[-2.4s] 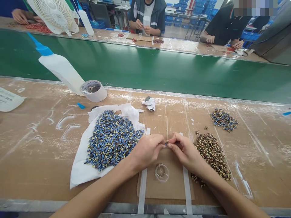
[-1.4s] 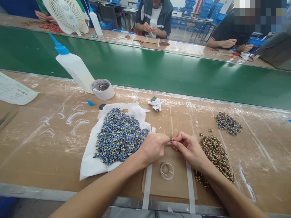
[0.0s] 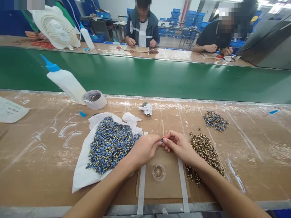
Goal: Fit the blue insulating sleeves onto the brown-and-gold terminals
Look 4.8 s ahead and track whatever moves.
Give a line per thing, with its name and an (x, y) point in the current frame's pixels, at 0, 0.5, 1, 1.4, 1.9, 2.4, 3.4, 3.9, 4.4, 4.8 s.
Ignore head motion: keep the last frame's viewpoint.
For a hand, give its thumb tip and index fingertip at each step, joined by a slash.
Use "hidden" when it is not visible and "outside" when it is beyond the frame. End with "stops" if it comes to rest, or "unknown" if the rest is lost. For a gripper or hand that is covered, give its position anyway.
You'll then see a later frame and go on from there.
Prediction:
small blue sleeve: hidden hidden hidden (139, 133) (157, 144) (161, 149) (161, 146) (160, 144) (160, 143) (162, 146)
thin wooden toothpick: (157, 170) (157, 170) (157, 170) (157, 170) (157, 170) (157, 170) (157, 170) (157, 170) (160, 169) (169, 145)
left hand: (158, 143)/(161, 146) (128, 137)/(128, 134) (122, 131)/(119, 134) (141, 132)/(141, 132) (157, 144)/(155, 143) (163, 146)/(162, 150) (162, 147)/(163, 149) (160, 146)/(163, 147) (160, 145)/(162, 147) (163, 148)/(164, 150)
right hand: (163, 139)/(165, 142) (216, 115)/(216, 117) (211, 115)/(209, 116) (200, 120)/(199, 120) (182, 134)/(179, 134) (163, 151)/(161, 149) (163, 148)/(163, 148) (157, 174)/(159, 170) (160, 168)/(161, 172) (173, 143)/(171, 141)

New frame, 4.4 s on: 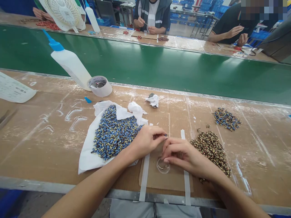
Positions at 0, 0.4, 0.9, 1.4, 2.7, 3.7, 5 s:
brown-and-gold terminal: hidden hidden hidden hidden (207, 126) (201, 118) (169, 134)
thin wooden toothpick: (164, 161) (175, 138) (173, 135) (172, 135) (162, 161) stops
right hand: (165, 160)/(166, 164) (181, 136)/(179, 135) (178, 136)/(177, 135) (176, 137)/(175, 136) (209, 127)/(207, 126) (204, 118)/(202, 120) (171, 134)/(169, 136)

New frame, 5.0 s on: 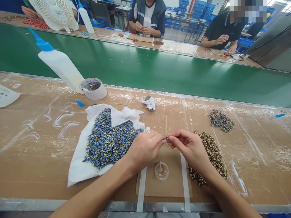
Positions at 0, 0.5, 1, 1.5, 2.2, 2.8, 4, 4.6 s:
left hand: (165, 141)/(163, 143) (165, 142)/(162, 145) (162, 142)/(162, 146) (163, 142)/(164, 147) (165, 141)/(166, 141) (162, 144)/(162, 152) (164, 143)/(164, 149) (162, 143)/(162, 149)
right hand: (170, 138)/(168, 140) (168, 141)/(167, 140) (169, 142)/(170, 145) (169, 142)/(170, 147) (172, 138)/(173, 142) (170, 143)/(172, 148) (170, 141)/(171, 146) (170, 142)/(170, 146)

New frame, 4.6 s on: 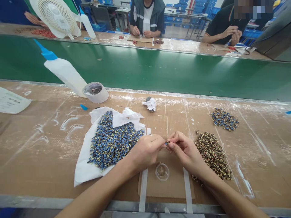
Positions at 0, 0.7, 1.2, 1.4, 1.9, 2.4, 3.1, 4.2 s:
small blue sleeve: hidden hidden (132, 125) (134, 126) (143, 133) (156, 143) (161, 142) (164, 146)
thin wooden toothpick: (161, 168) (161, 168) (161, 168) (161, 168) (161, 168) (161, 169) (163, 170) (170, 142)
left hand: (162, 144)/(162, 150) (144, 129)/(142, 130) (132, 125)/(132, 125) (131, 126)/(135, 127) (141, 134)/(144, 134) (158, 145)/(153, 146) (160, 145)/(161, 146) (166, 149)/(165, 150)
right hand: (169, 143)/(170, 147) (233, 115)/(233, 117) (219, 115)/(217, 115) (197, 124)/(194, 124) (179, 140)/(177, 141) (160, 168)/(161, 170) (165, 173)/(165, 177) (174, 142)/(172, 141)

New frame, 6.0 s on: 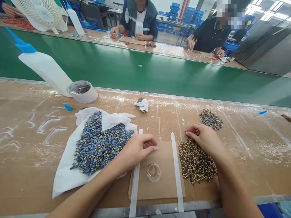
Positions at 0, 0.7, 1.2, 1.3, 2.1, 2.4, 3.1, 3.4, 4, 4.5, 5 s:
small blue sleeve: (157, 145) (155, 139) (158, 142) (158, 142) (158, 144) (158, 145) (158, 141) (159, 142) (157, 144) (157, 146) hidden
brown-and-gold terminal: (186, 132) (168, 134) (160, 141) (160, 141) (160, 141) (160, 143) (161, 139) (160, 140) (159, 143) (159, 144) hidden
left hand: (156, 148)/(156, 149) (154, 141)/(158, 141) (157, 142)/(159, 144) (157, 143)/(160, 144) (156, 144)/(158, 148) (154, 145)/(156, 150) (157, 144)/(160, 142) (156, 143)/(159, 146) (155, 144)/(157, 148) (152, 146)/(155, 152) (125, 127)/(124, 130)
right hand: (187, 132)/(189, 135) (169, 135)/(170, 138) (162, 142)/(163, 145) (162, 142)/(163, 146) (161, 147)/(164, 150) (160, 146)/(164, 150) (163, 142)/(164, 144) (162, 142)/(163, 144) (161, 144)/(162, 148) (160, 144)/(162, 150) (208, 114)/(207, 117)

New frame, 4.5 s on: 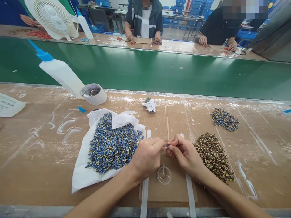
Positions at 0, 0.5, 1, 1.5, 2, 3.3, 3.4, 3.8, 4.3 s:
small blue sleeve: hidden hidden hidden hidden (124, 126) (163, 143) (162, 145) (164, 146) (166, 148)
thin wooden toothpick: (164, 171) (164, 171) (164, 171) (164, 171) (164, 171) (164, 172) (164, 172) (166, 172) (176, 147)
left hand: (161, 148)/(164, 153) (134, 128)/(133, 131) (131, 132)/(127, 134) (126, 128)/(122, 132) (125, 126)/(126, 129) (162, 146)/(164, 146) (163, 147)/(164, 147) (163, 149)/(166, 147) (168, 153)/(170, 150)
right hand: (169, 146)/(172, 152) (221, 115)/(220, 118) (244, 112)/(243, 109) (227, 115)/(224, 112) (222, 117)/(219, 114) (164, 171)/(165, 173) (164, 171)/(165, 173) (167, 173)/(167, 178) (181, 145)/(178, 145)

